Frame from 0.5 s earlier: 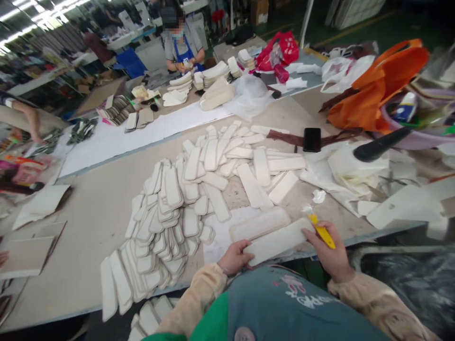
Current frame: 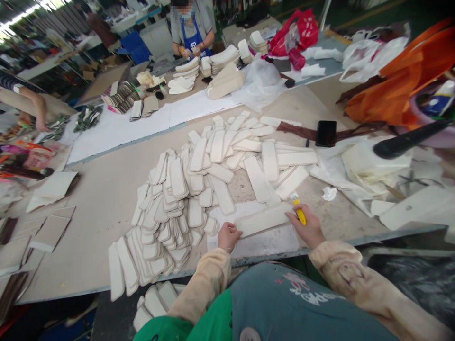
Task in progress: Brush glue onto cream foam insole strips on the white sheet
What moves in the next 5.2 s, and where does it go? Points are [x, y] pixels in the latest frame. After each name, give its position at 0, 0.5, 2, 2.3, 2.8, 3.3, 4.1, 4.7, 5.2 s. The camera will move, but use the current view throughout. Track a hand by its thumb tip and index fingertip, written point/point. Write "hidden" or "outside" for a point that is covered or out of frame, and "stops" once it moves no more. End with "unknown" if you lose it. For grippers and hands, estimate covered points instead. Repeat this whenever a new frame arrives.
yellow-handled glue brush: [299, 211] [297, 211] [298, 206] [274, 220] [304, 215] [328, 231] [371, 214] [377, 216] [346, 216]
cream foam insole strip: [264, 220] [263, 221] [262, 220] [262, 219] [264, 220] [267, 223] [319, 219] [328, 227] [300, 216]
beige rounded backing strip: [264, 224] [264, 224] [264, 224] [264, 224] [264, 224] [268, 225] [305, 214] [311, 217] [291, 210]
left hand: [240, 233]/[235, 228] [240, 232]/[235, 227] [240, 229]/[236, 220] [240, 229]/[236, 220] [239, 229]/[236, 221] [239, 226]/[239, 225] [324, 199]/[305, 190] [349, 190]/[342, 180] [311, 187]/[301, 176]
right hand: [289, 213]/[295, 211] [288, 212]/[291, 210] [291, 208]/[291, 205] [274, 228]/[271, 226] [298, 221]/[297, 216] [323, 236]/[320, 230] [352, 224]/[361, 212] [336, 208]/[356, 206] [311, 205]/[330, 207]

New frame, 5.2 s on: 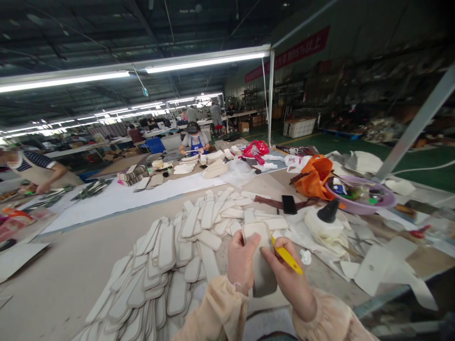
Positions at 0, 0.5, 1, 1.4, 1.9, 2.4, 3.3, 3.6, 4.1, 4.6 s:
yellow-handled glue brush: [284, 255] [275, 254] [273, 258] [277, 266] [280, 270] [274, 266] [265, 259] [265, 259] [264, 248] [262, 240]
cream foam insole strip: [260, 258] [255, 254] [243, 248] [238, 247] [242, 252] [240, 251] [223, 254] [230, 252] [231, 250] [232, 258]
beige rounded backing strip: [260, 260] [254, 256] [242, 251] [237, 250] [242, 254] [239, 255] [223, 256] [229, 255] [230, 252] [231, 260]
left hand: [258, 235]/[256, 230] [246, 230]/[245, 226] [225, 216]/[222, 215] [217, 217]/[214, 217] [215, 219]/[213, 219] [202, 221]/[204, 220] [187, 233]/[190, 230] [185, 231]/[188, 230] [186, 239]/[188, 240] [195, 251]/[196, 255]
right hand: [265, 250]/[277, 251] [259, 254]/[271, 253] [254, 262]/[267, 256] [260, 268]/[271, 265] [262, 274]/[274, 270] unknown

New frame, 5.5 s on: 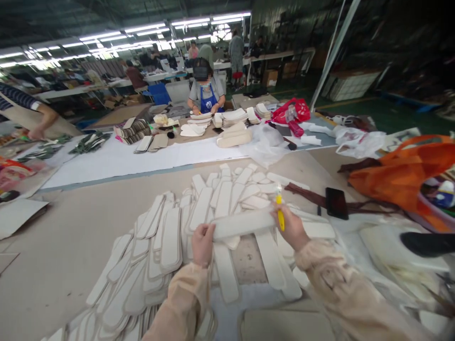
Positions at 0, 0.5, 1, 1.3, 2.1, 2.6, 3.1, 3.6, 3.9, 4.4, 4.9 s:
yellow-handled glue brush: [280, 210] [332, 248] [347, 333] outside outside outside outside outside outside outside outside
cream foam insole strip: [243, 224] [229, 201] stops
beige rounded backing strip: [243, 225] [229, 203] stops
left hand: [216, 224]/[214, 229] [243, 267]/[241, 249] outside/[268, 312] outside/[263, 315] outside outside outside outside outside/[248, 334] outside/[249, 323] outside/[248, 324]
right hand: [274, 214]/[274, 210] [319, 259]/[323, 253] outside/[340, 338] outside outside outside outside outside unknown

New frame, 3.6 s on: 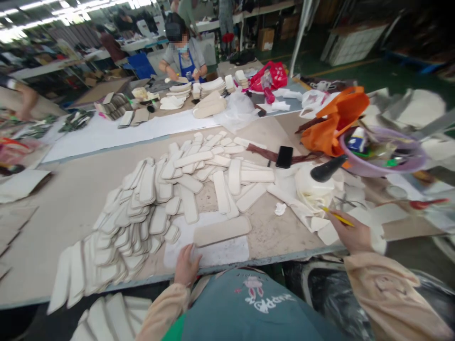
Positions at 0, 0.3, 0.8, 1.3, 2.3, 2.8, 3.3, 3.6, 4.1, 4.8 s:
yellow-handled glue brush: [337, 216] [297, 223] [232, 235] [205, 235] [231, 232] [214, 237] [256, 229] [255, 230] [256, 227] [280, 247]
left hand: [200, 254]/[196, 244] [202, 250]/[196, 232] [202, 249]/[199, 229] [201, 248]/[198, 229] [201, 247]/[198, 229] [201, 246]/[198, 229] [201, 244]/[199, 229] [201, 245]/[199, 229] [201, 245]/[199, 229] [215, 213]/[216, 206]

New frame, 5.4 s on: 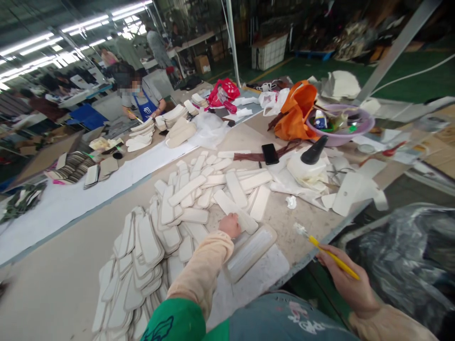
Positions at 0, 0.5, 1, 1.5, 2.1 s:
yellow-handled glue brush: [329, 254] [306, 241] [298, 243] [333, 248] [335, 244]
cream foam insole strip: [227, 207] [212, 212] [201, 213] [203, 198] [222, 205]
left hand: [236, 224]/[237, 218] [204, 225]/[201, 215] [196, 225]/[190, 218] [206, 203]/[199, 200] [217, 198]/[213, 197]
right hand: [323, 257]/[321, 248] [301, 246]/[295, 238] [293, 248]/[287, 240] [327, 252]/[321, 243] [328, 248]/[321, 239]

